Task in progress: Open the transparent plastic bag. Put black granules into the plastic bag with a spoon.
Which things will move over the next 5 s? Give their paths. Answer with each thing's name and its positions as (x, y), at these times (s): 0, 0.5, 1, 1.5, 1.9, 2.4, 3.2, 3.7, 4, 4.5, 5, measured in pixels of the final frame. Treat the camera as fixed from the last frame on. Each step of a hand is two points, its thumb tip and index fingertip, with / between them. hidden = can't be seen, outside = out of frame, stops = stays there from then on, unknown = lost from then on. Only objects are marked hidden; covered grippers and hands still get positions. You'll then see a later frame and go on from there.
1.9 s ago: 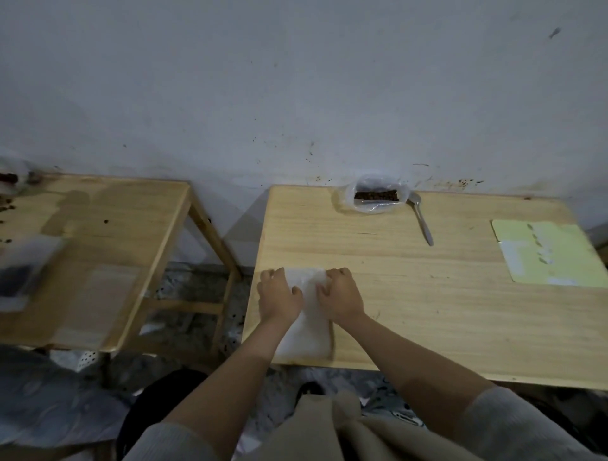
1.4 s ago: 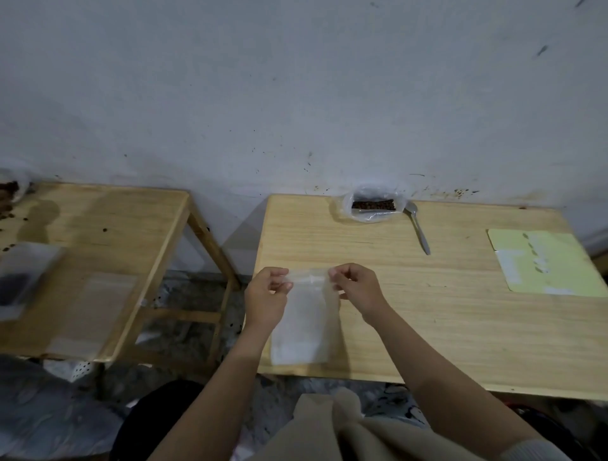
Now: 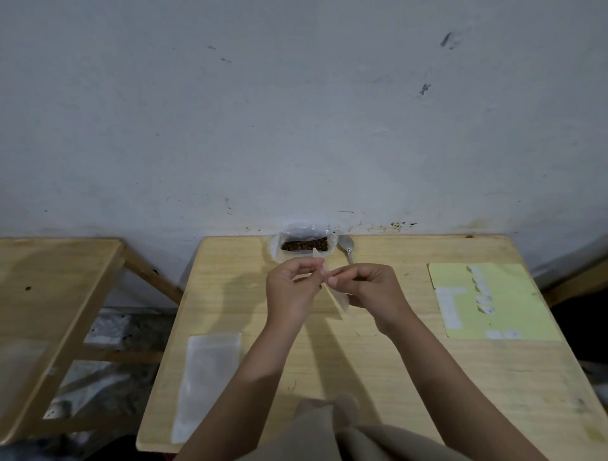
transparent plastic zip bag: (333, 287) (323, 278) (353, 249) (361, 251) (340, 289) (351, 274) (341, 282) (338, 284) (335, 285) (340, 294) (311, 291)
left hand: (325, 269)/(323, 262) (321, 267)/(318, 262) (322, 272)/(331, 261) (318, 286)/(326, 268) (339, 271)/(331, 242) (397, 316)/(324, 228) (377, 302)/(322, 239) (366, 305)/(318, 249) (348, 315)/(312, 257) (365, 315)/(326, 259) (334, 307)/(291, 266)
right hand: (329, 282)/(332, 283) (338, 284)/(331, 283) (346, 282)/(342, 279) (347, 283)/(342, 280) (355, 286)/(345, 285) (367, 269)/(362, 263) (344, 282)/(346, 280) (338, 300)/(350, 285) (340, 292)/(353, 269) (344, 292)/(349, 286) (353, 278)/(359, 279)

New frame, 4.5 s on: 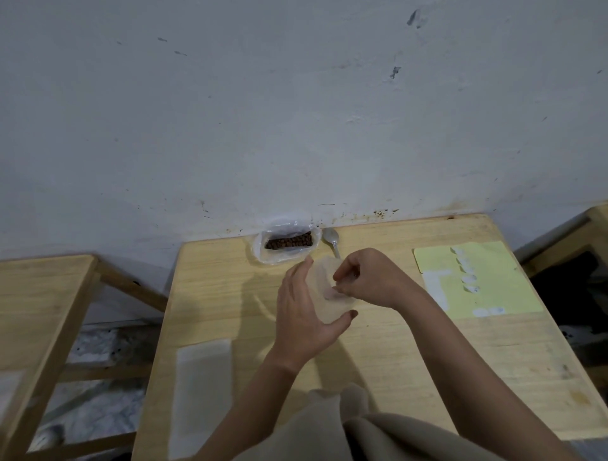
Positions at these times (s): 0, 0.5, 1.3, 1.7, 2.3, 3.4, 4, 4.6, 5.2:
transparent plastic zip bag: (328, 291) (299, 290) (283, 292) (281, 293) (283, 296) (282, 289) (277, 290) (280, 292) (284, 288)
metal spoon: (334, 245) (336, 249) (351, 224) (314, 237) (333, 242) (329, 237) (321, 240) (332, 245) (326, 234)
left hand: (354, 309)/(310, 257) (323, 304)/(275, 266) (308, 303)/(261, 272) (306, 305)/(259, 271) (309, 306)/(261, 273) (307, 298)/(265, 266) (301, 301)/(257, 268) (305, 301)/(262, 271) (308, 297)/(266, 265)
right hand: (331, 288)/(336, 281) (340, 270)/(347, 272) (368, 223)/(361, 221) (328, 235)/(322, 241) (352, 243)/(346, 245) (351, 232)/(344, 232) (334, 239)/(328, 240) (354, 243)/(349, 244) (346, 231)/(339, 231)

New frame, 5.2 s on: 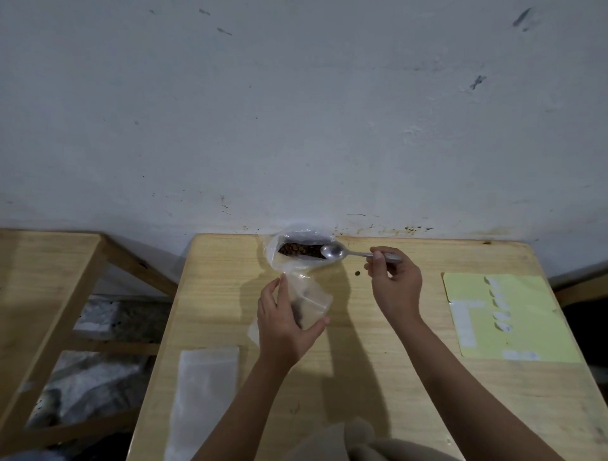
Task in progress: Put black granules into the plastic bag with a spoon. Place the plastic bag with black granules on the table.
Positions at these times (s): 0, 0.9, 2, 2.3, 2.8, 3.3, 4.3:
transparent plastic zip bag: (302, 304) (296, 298) (304, 306) (295, 304) (297, 315) (325, 330) (397, 396)
metal spoon: (357, 254) (345, 257) (358, 261) (338, 254) (330, 264) (334, 268) (334, 268)
left hand: (329, 319)/(285, 276) (321, 314)/(278, 274) (333, 317)/(283, 273) (323, 314)/(266, 273) (325, 320)/(266, 276) (348, 323)/(290, 276) (369, 344)/(365, 352)
right hand: (379, 252)/(372, 252) (360, 260)/(354, 260) (380, 261)/(373, 259) (352, 259)/(345, 254) (342, 283)/(332, 265) (350, 309)/(346, 309) (396, 347)/(402, 355)

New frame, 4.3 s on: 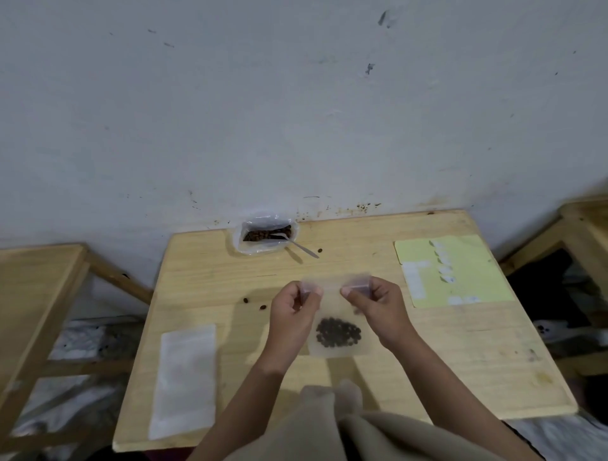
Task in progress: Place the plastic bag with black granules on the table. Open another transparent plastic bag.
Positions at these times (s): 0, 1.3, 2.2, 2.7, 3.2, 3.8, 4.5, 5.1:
transparent plastic zip bag: (336, 317) (364, 331) (355, 340) stops
transparent plastic zip bag: (185, 381) (185, 381) (194, 376) (192, 376) (199, 346) (268, 287) (273, 329) (275, 333)
left hand: (319, 289)/(317, 298) (356, 333)/(337, 312) (186, 377)/(166, 354) (184, 373)/(166, 348) (171, 340)/(171, 330) (258, 279)/(249, 285) (263, 298)/(264, 288) (270, 306)/(269, 304)
right hand: (341, 290)/(344, 292) (384, 331)/(387, 330) (210, 355)/(211, 359) (197, 348)/(198, 349) (212, 322)/(210, 320) (261, 295)/(267, 300) (280, 295)/(284, 304) (295, 302)/(274, 302)

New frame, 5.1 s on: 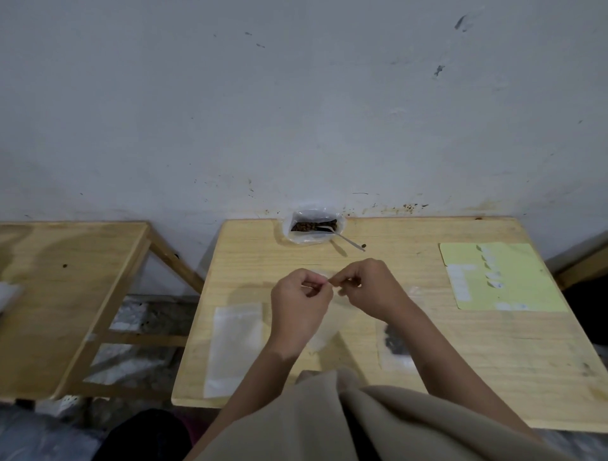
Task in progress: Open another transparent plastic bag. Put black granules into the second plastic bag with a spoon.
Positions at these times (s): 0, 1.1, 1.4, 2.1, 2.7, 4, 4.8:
transparent plastic zip bag: (329, 312) (324, 264) (312, 249) (308, 252) (307, 243) stops
metal spoon: (344, 238) (344, 238) (344, 238) (339, 208) (340, 223) (353, 227) (353, 217)
left hand: (328, 285)/(328, 282) (341, 293)/(305, 249) (332, 281)/(293, 240) (326, 272)/(302, 247) (329, 260)/(300, 232) (329, 275)/(299, 234) (327, 275)/(296, 230)
right hand: (348, 286)/(329, 283) (326, 264)/(333, 260) (348, 246)/(355, 235) (349, 207)/(347, 208) (351, 225)/(347, 225) (372, 227)/(364, 228) (374, 214)/(365, 214)

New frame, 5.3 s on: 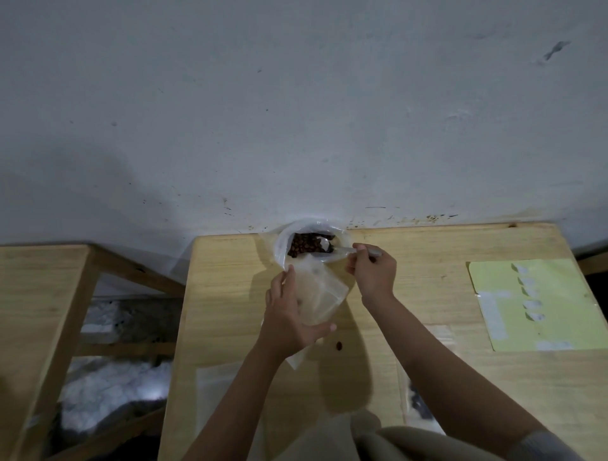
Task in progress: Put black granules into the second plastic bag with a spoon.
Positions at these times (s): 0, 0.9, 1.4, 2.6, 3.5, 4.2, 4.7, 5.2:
transparent plastic zip bag: (312, 302) (313, 305) (312, 299) (307, 295) (316, 303) (309, 298) (347, 310) (411, 394)
metal spoon: (348, 249) (376, 272) (354, 246) (332, 248) (371, 270) (344, 251) (354, 269) (370, 298)
left hand: (338, 327)/(291, 263) (336, 329)/(292, 266) (338, 324)/(288, 264) (334, 321)/(285, 260) (338, 325)/(289, 264) (341, 321)/(284, 260) (369, 335)/(314, 266) (377, 345)/(378, 352)
right hand: (362, 248)/(352, 248) (401, 265)/(389, 266) (371, 246)/(361, 246) (345, 247)/(336, 246) (394, 260)/(382, 263) (358, 246)/(376, 239) (374, 291)/(373, 302) (441, 349)/(436, 357)

